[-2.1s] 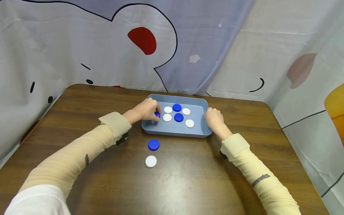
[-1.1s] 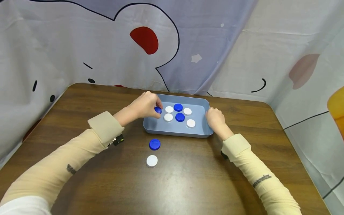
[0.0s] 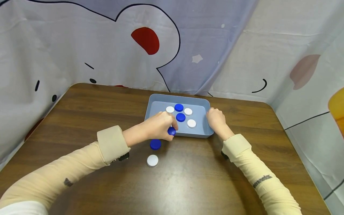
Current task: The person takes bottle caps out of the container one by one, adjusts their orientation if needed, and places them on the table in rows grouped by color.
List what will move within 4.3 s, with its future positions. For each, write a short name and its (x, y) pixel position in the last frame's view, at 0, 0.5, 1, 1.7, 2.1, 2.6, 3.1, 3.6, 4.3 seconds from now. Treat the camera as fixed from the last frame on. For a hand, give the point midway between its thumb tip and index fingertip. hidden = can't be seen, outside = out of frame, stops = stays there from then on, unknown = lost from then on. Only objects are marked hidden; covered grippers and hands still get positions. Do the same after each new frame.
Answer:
small blue bottle cap: (171, 131) (172, 139) (171, 144) stops
left hand: (173, 133) (172, 140) (171, 144) (170, 147) (170, 146) (171, 146) (171, 146) (173, 143) (172, 135)

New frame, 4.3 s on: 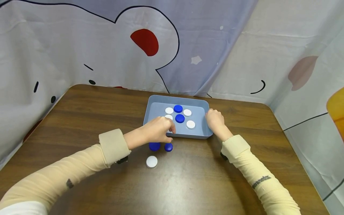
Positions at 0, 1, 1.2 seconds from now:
left hand: (171, 136) (167, 121) unknown

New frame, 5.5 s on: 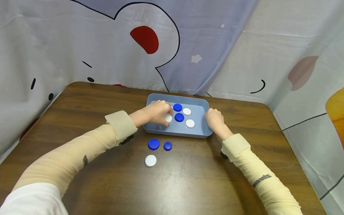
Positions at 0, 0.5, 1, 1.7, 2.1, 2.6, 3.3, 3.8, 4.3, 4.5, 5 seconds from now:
white bottle cap: (168, 118) (169, 123) (171, 131) (170, 148) (169, 156) (168, 161) stops
left hand: (168, 120) (169, 124) (171, 132) (170, 149) (169, 157) (168, 162) (168, 163) (171, 159) (173, 142) (175, 136) (178, 125)

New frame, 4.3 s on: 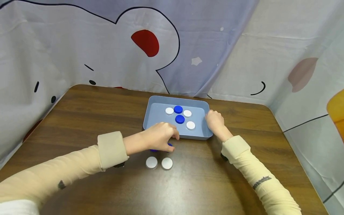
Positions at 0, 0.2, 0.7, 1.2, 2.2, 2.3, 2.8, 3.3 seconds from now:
left hand: (174, 143) (175, 138) (178, 127) (179, 118) stops

